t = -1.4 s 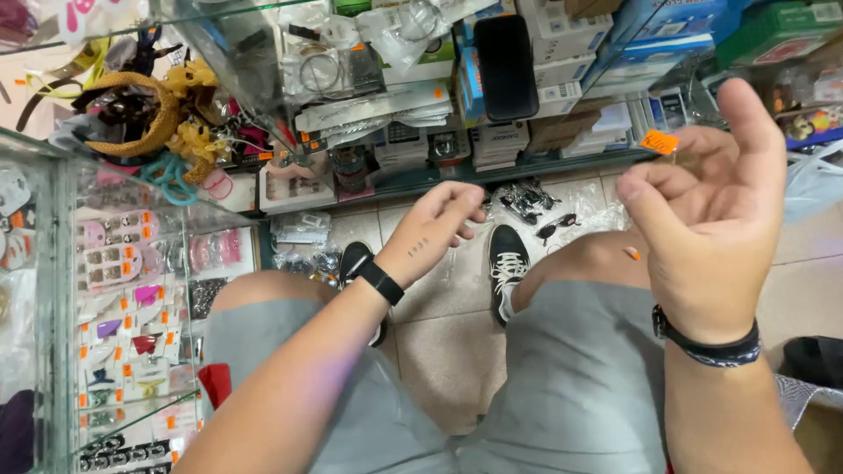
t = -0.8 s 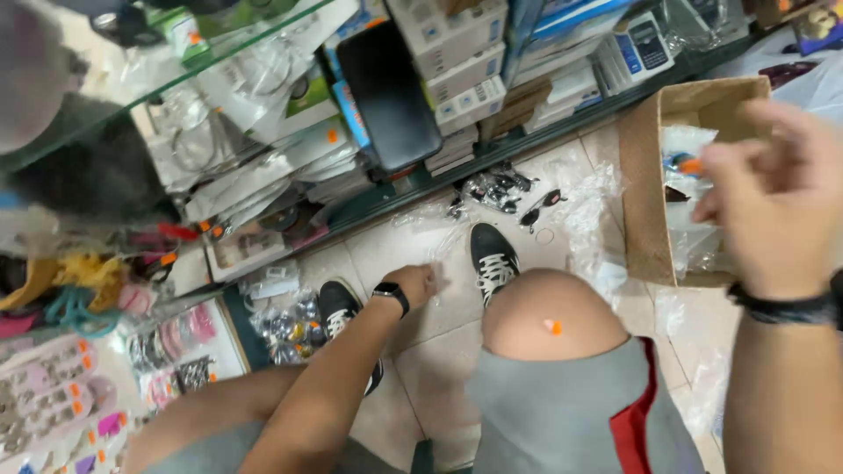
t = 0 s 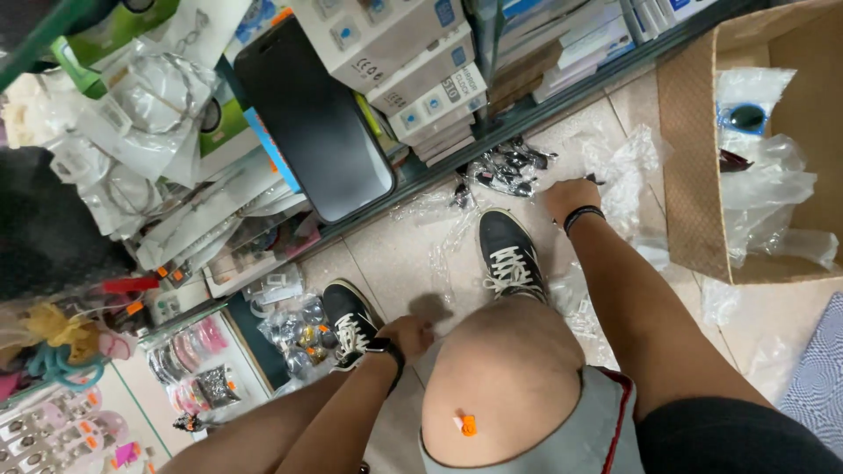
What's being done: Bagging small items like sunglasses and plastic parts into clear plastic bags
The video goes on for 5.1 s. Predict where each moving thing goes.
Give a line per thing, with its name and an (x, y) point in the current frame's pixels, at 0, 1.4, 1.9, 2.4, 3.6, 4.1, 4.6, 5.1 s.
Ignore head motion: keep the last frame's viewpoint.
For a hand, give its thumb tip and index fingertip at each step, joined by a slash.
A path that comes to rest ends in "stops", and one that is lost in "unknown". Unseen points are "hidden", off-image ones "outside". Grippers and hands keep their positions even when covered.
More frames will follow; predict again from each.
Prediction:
black sunglasses: (580, 184) (547, 161) (321, 408) (149, 368) (190, 335) (198, 323) (218, 308) (213, 308)
orange price sticker: hidden (568, 196) (444, 429) outside (329, 451) (351, 414) (389, 378) (409, 367)
clear plastic sleeve: hidden (541, 160) (311, 389) (178, 370) (213, 334) (222, 324) (229, 304) (208, 298)
left hand: (434, 335)/(429, 329) (401, 286)/(403, 273) (291, 452)/(247, 379) (58, 338)/(93, 326) (103, 298)/(141, 293) (107, 311)/(141, 296) (122, 319)/(151, 299) (82, 334)/(115, 315)
right hand: (562, 203)/(561, 206) (560, 169)/(556, 162) (368, 390)/(348, 367) (307, 455)/(292, 409) (305, 395)/(286, 375) (318, 362)/(305, 328) (341, 324)/(339, 289) (347, 319)/(354, 275)

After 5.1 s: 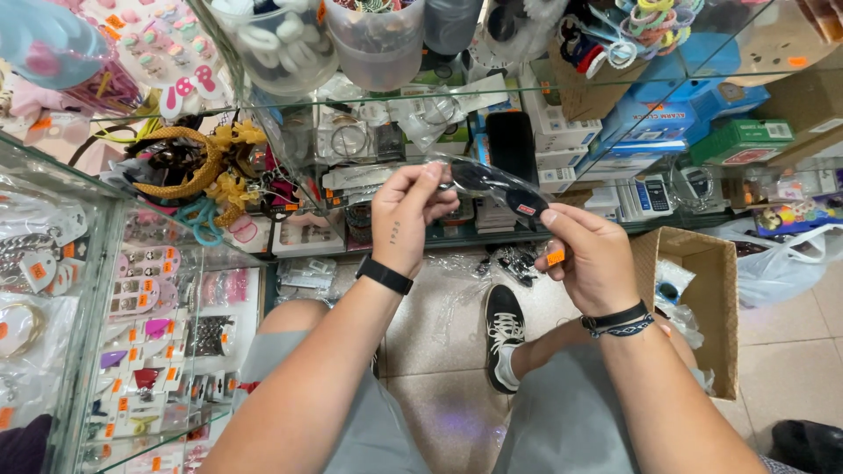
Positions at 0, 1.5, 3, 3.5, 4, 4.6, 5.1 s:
black sunglasses: (495, 186) (492, 234) (489, 264) (490, 264) (493, 248) (487, 246) (486, 237)
orange price sticker: (555, 257) (519, 281) (526, 313) (518, 306) (523, 289) (510, 264) (500, 262)
clear plastic sleeve: (493, 182) (503, 258) hidden hidden hidden hidden hidden
left hand: (434, 169)/(441, 171) (495, 239)/(491, 244) (453, 256)/(451, 273) (479, 258)/(480, 272) (468, 241)/(481, 249) (476, 237)/(486, 238) (490, 253)/(488, 256)
right hand: (546, 217)/(548, 205) (518, 248)/(512, 218) (512, 275)/(506, 283) (515, 268)/(501, 261) (518, 264)/(505, 243) (531, 247)/(513, 214) (526, 239)/(508, 221)

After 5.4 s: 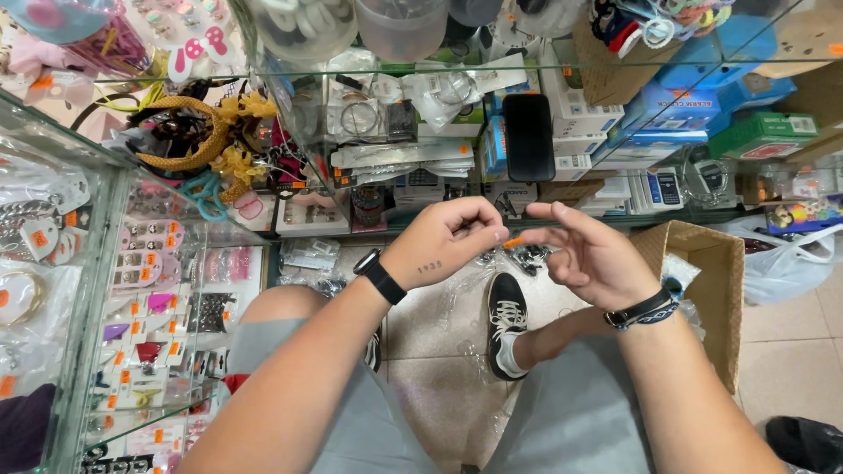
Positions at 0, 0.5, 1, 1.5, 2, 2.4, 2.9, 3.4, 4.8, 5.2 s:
black sunglasses: (503, 224) (502, 223) (468, 214) (471, 236) (504, 220) (503, 217) (504, 215) (508, 208) (506, 242) (501, 241)
orange price sticker: (512, 242) (511, 242) (526, 227) (504, 237) (510, 233) (511, 232) (506, 232) (510, 226) (515, 244) (510, 246)
left hand: (501, 233)/(503, 236) (502, 230)/(501, 236) (462, 217)/(470, 202) (455, 237)/(455, 249) (491, 233)/(501, 227) (494, 240)/(504, 232) (496, 241)/(505, 237) (498, 238)/(505, 232) (504, 249)/(510, 250) (500, 252)/(504, 255)
right hand: (559, 208)/(531, 209) (520, 249)/(519, 232) (531, 230)/(535, 220) (513, 239)/(513, 230) (522, 232)/(521, 223) (521, 232)/(522, 223) (518, 228)/(519, 221) (520, 222)/(532, 196) (529, 241)/(525, 236) (525, 242)/(521, 236)

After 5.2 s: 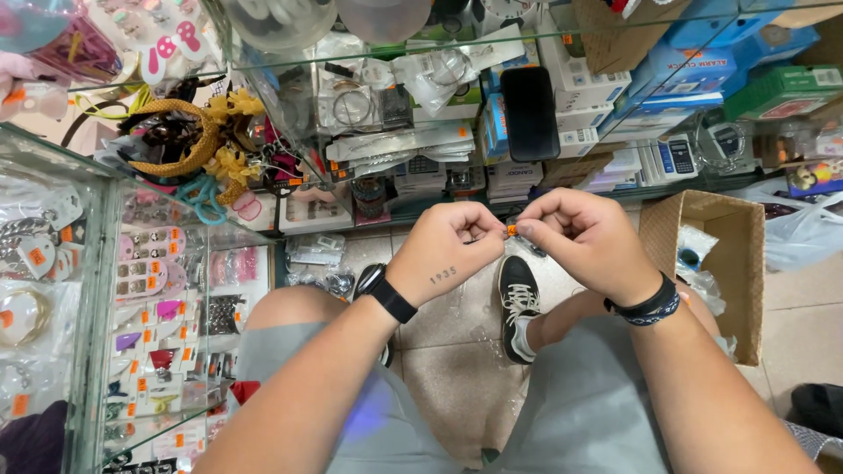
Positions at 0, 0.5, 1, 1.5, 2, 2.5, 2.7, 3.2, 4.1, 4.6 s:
black sunglasses: (501, 226) (501, 216) (506, 216) (500, 213) (501, 221) (500, 245) (501, 246) (506, 236) (494, 183) (501, 185)
orange price sticker: (511, 230) (506, 228) (510, 232) hidden hidden hidden hidden (511, 246) (490, 183) (501, 191)
left hand: (501, 238)/(505, 240) (498, 235)/(503, 239) (501, 241)/(504, 241) (500, 249)/(495, 250) (496, 248)/(494, 249) (494, 256)/(491, 256) (496, 257)/(492, 258) (498, 254)/(491, 251) (467, 200)/(473, 196) (479, 207)/(482, 204)
right hand: (527, 225)/(521, 219) (520, 221)/(520, 214) (522, 228)/(516, 226) (518, 241)/(522, 241) (514, 240)/(524, 247) (510, 249)/(518, 256) (505, 251)/(514, 258) (521, 247)/(538, 255) (501, 214)/(497, 199) (508, 204)/(505, 198)

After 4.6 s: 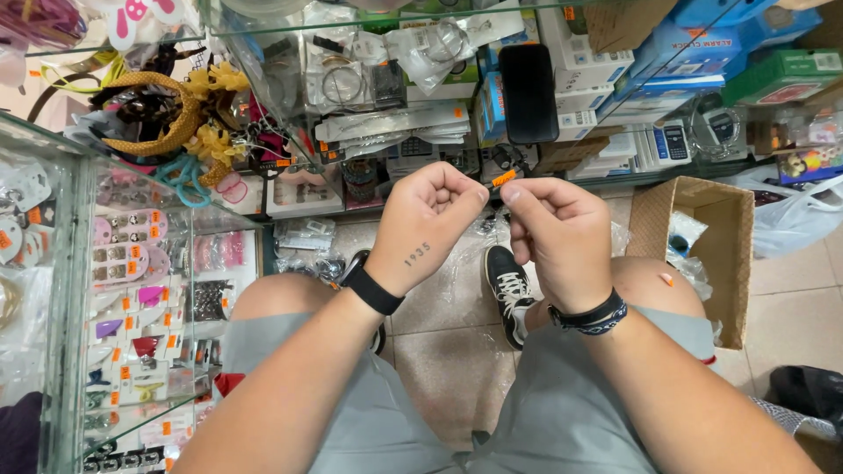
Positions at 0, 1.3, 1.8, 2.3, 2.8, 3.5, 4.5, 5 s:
black sunglasses: (503, 171) (512, 171) (502, 171) (527, 165) (528, 167) (536, 225) (538, 242) (538, 266)
orange price sticker: (503, 178) (512, 186) (510, 174) (538, 166) (529, 176) (537, 229) (538, 244) (537, 261)
left hand: (481, 194)/(483, 191) (494, 201)/(500, 196) (484, 194)/(488, 192) (494, 198)/(501, 197) (496, 196)/(506, 196) (496, 226)/(492, 236) (502, 232)/(495, 244) (501, 249)/(493, 254)
right hand: (510, 191)/(507, 185) (525, 178)/(517, 186) (498, 178)/(499, 201) (527, 170)/(523, 178) (547, 166)/(536, 165) (599, 183)/(537, 217) (569, 235)/(539, 237) (564, 288)/(527, 255)

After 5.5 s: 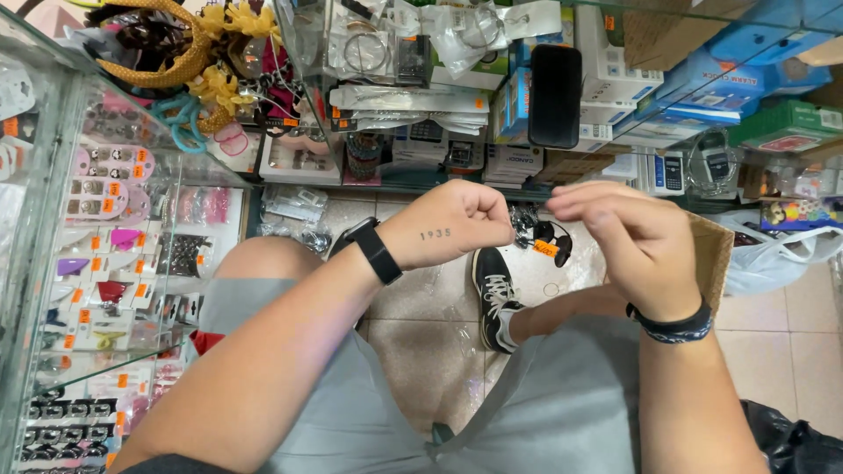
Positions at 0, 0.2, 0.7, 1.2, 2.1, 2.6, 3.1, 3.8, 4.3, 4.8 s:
black sunglasses: (543, 240) (538, 238) (524, 229) (521, 229) (518, 228) (518, 225) (522, 189) (529, 214) (522, 208) (545, 213)
orange price sticker: (545, 248) (540, 243) hidden hidden (518, 228) (526, 218) (517, 174) (538, 198) (527, 184) (560, 173)
left hand: (512, 235)/(500, 242) (517, 232)/(506, 237) (514, 226)/(504, 231) (505, 221)/(496, 226) (501, 220)/(491, 223) (493, 207)/(491, 213) (487, 183)/(491, 184) (510, 212)/(489, 221) (513, 198)/(519, 160) (508, 180)/(505, 182)
right hand: (589, 205)/(559, 220) (554, 215)/(543, 238) (534, 230)/(535, 240) (524, 228)/(533, 241) (523, 229)/(523, 242) (536, 226)/(536, 230) (524, 204)/(523, 161) (523, 228)/(524, 189) (521, 215)/(520, 173) (548, 209)/(529, 168)

